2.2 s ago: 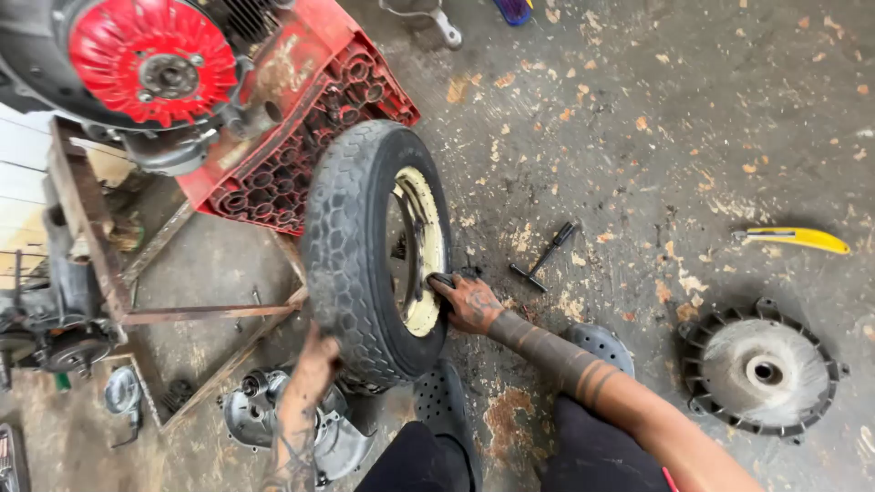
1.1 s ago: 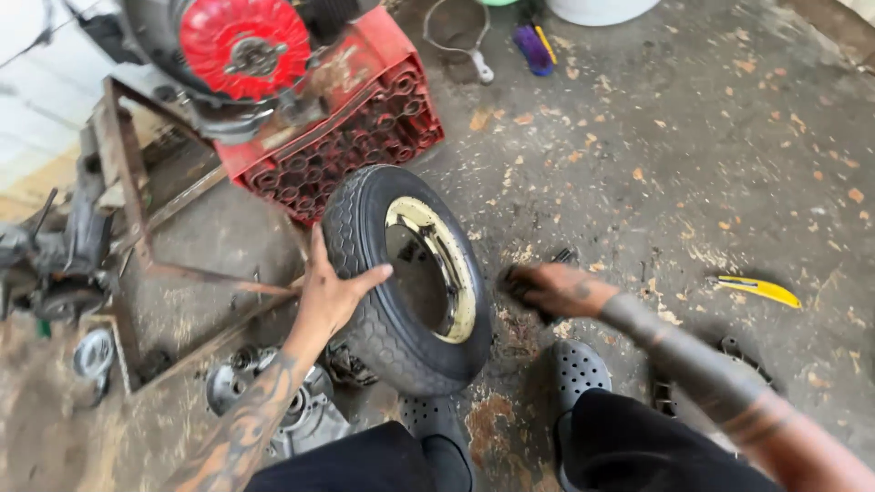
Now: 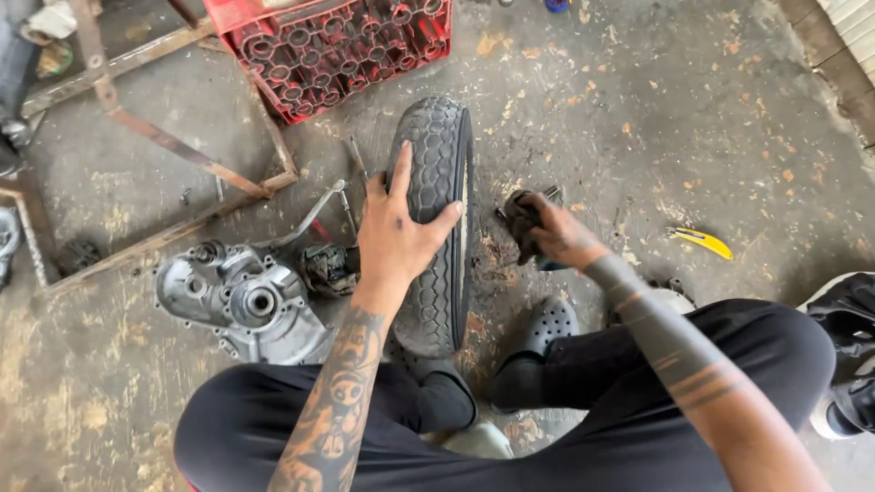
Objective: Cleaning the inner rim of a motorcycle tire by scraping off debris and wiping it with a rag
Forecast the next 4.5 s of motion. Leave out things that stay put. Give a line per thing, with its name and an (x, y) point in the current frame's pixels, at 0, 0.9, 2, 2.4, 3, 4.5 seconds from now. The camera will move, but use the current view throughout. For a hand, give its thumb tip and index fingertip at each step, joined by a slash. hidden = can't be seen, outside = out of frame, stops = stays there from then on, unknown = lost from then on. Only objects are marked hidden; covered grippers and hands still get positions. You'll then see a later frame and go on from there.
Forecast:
black tire with cream rim: (432, 227) (465, 182) (466, 186) (468, 170) (480, 188) (500, 180)
dirty dark rag: (522, 221) (473, 197) (472, 187) (469, 233) (470, 216) (470, 254)
left hand: (460, 210)/(404, 145) (476, 175)/(422, 111) (468, 182)/(423, 115) (479, 176)/(430, 108) (481, 192)/(440, 117) (497, 188)/(467, 118)
right hand: (521, 235)/(518, 202) (482, 213)/(477, 197) (486, 192)/(484, 181) (480, 229)/(475, 222) (475, 215)/(470, 203) (479, 257)/(478, 255)

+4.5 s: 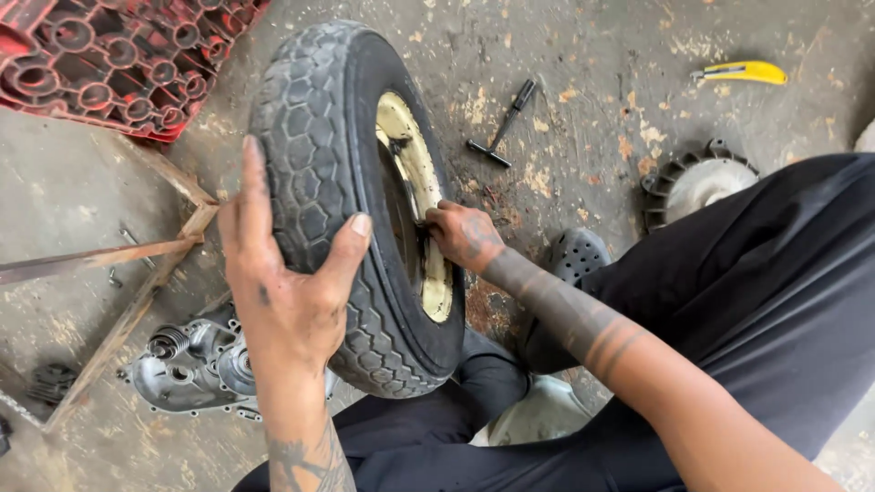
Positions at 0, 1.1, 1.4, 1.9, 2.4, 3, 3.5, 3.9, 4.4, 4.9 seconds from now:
black tire with cream rim: (360, 209) (359, 207) (364, 217) (355, 209) (372, 197) (356, 203) (346, 210) (342, 228) (350, 226) (350, 220)
dirty dark rag: (424, 230) (421, 228) (420, 228) (423, 235) (417, 242) (452, 333) (457, 337) (445, 344) (480, 257) (418, 264)
left hand: (361, 226)/(255, 145) (327, 237)/(221, 149) (367, 232)/(253, 146) (327, 296)/(217, 208) (382, 315)/(271, 202) (362, 310)/(245, 220) (344, 307)/(226, 230) (347, 306)/(229, 227) (351, 319)/(235, 246) (359, 318)/(238, 246)
right hand: (435, 229)/(433, 225) (430, 195)/(412, 174) (439, 223)/(426, 217) (439, 238)/(431, 230) (431, 260)/(426, 251) (424, 310)/(425, 307) (450, 327)/(443, 317) (443, 336)/(438, 328) (428, 281)/(418, 269) (430, 256)/(421, 255)

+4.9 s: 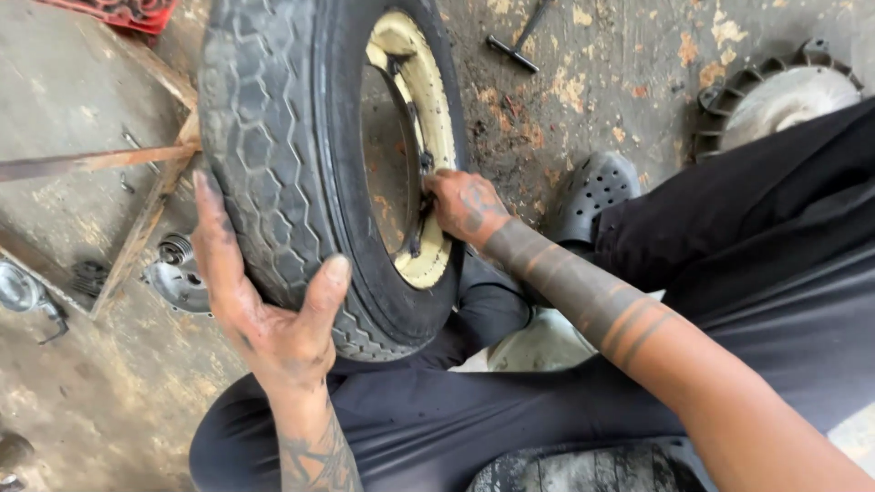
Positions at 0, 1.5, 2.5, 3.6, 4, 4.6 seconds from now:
black tire with cream rim: (332, 157) (309, 163) (299, 171) (282, 201) (299, 254) (310, 260)
dirty dark rag: (427, 205) (492, 146) (432, 168) (466, 221) (512, 155) (598, 179)
left hand: (342, 264)/(210, 183) (306, 232)/(168, 174) (309, 239)/(170, 176) (327, 242)/(186, 160) (283, 253)/(155, 195) (297, 252)/(161, 207)
right hand: (440, 197)/(430, 196) (423, 142)/(417, 140) (436, 162)/(438, 168) (455, 215)/(440, 203) (567, 111)/(530, 62) (668, 145)/(629, 106)

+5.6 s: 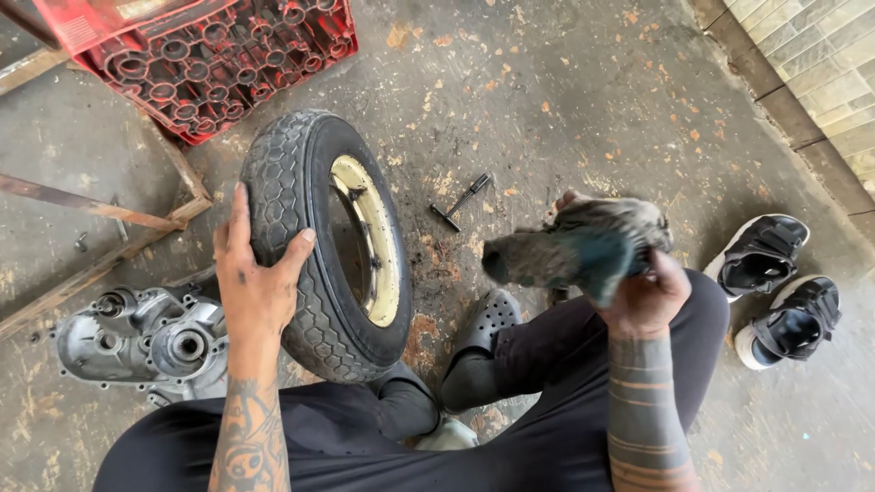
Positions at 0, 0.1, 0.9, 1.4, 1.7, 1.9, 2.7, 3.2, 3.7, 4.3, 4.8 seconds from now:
black tire with cream rim: (328, 246) (327, 244) (324, 238) (322, 236) (314, 224) (309, 215) (307, 183) (320, 187) (339, 187) (356, 186) (359, 182)
dirty dark rag: (581, 250) (580, 243) (553, 254) (570, 258) (467, 258) (424, 280) (403, 282) (397, 276) (391, 278) (443, 269) (453, 269)
left hand: (319, 230)/(236, 185) (315, 227)/(235, 187) (314, 237)/(273, 197) (312, 226)/(234, 176) (318, 220)/(238, 172) (318, 213)/(238, 164) (325, 217)/(248, 158) (337, 221)/(267, 159) (342, 227)/(279, 161) (346, 223)/(283, 163) (347, 222)/(284, 159)
right hand: (665, 251)/(613, 207) (675, 238)/(643, 210) (574, 267)/(552, 213) (561, 259)/(555, 226) (454, 276)/(459, 281) (424, 305)/(437, 290) (422, 294)/(413, 284) (418, 283)/(402, 275) (408, 290)/(397, 279) (408, 284)/(402, 275) (420, 282)/(417, 270)

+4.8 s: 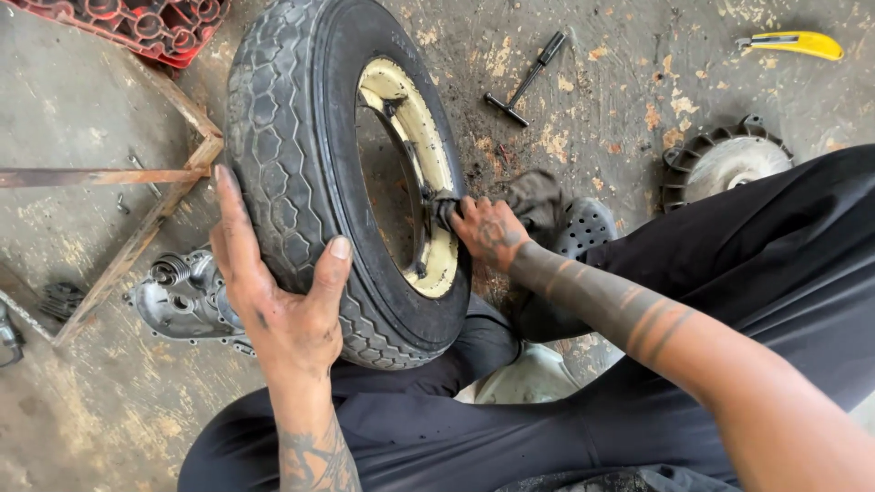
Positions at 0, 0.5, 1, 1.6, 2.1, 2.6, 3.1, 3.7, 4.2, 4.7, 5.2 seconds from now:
black tire with cream rim: (349, 178) (337, 177) (312, 177) (325, 195) (356, 187) (361, 176) (350, 166) (355, 172) (359, 194) (349, 194) (334, 249)
dirty dark rag: (509, 206) (460, 187) (445, 144) (447, 200) (451, 116) (436, 130) (428, 126) (410, 108) (432, 167) (422, 129) (467, 217)
left hand: (345, 245)/(226, 173) (342, 247)/(222, 172) (345, 246)/(221, 169) (353, 257)/(235, 179) (369, 249)/(259, 166) (347, 217)/(243, 142) (355, 211)/(239, 128) (352, 209)/(236, 135) (346, 208)/(233, 142) (353, 213)/(225, 138) (339, 247)/(219, 165)
right hand: (471, 228)/(465, 214) (480, 196)/(464, 183) (450, 157)/(440, 143) (474, 203)/(460, 204) (461, 128)/(440, 121) (449, 142)/(428, 122) (454, 143)/(427, 121) (435, 127)/(415, 109) (447, 170)/(455, 186) (442, 154)/(427, 132) (466, 177)/(478, 203)

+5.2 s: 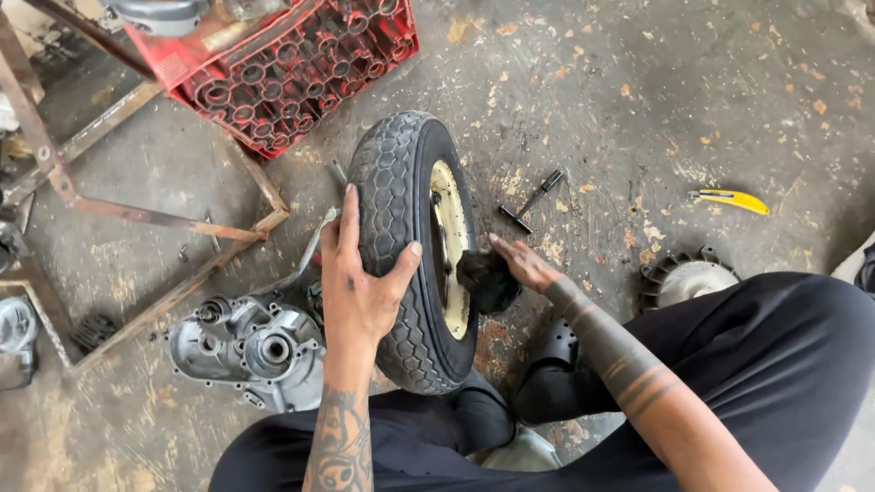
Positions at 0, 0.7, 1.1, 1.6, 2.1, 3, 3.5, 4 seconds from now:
black tire with cream rim: (413, 254) (435, 224) (444, 232) (449, 229) (438, 225) (442, 213) (444, 229) (439, 237)
dirty dark rag: (487, 279) (481, 199) (470, 209) (441, 197) (471, 191) (456, 204) (468, 225) (452, 259)
left hand: (419, 250)/(352, 188) (425, 240)/(364, 184) (417, 241)/(364, 188) (417, 234)/(362, 186) (417, 231)/(359, 184) (426, 234)/(366, 180) (423, 244)/(366, 191) (410, 232)/(356, 191)
right hand: (490, 246)/(496, 271) (445, 199)/(443, 175) (437, 204)/(448, 163) (445, 209)/(442, 181) (458, 214)/(447, 189) (453, 214)/(443, 183) (450, 220)/(451, 189) (461, 264)/(452, 240)

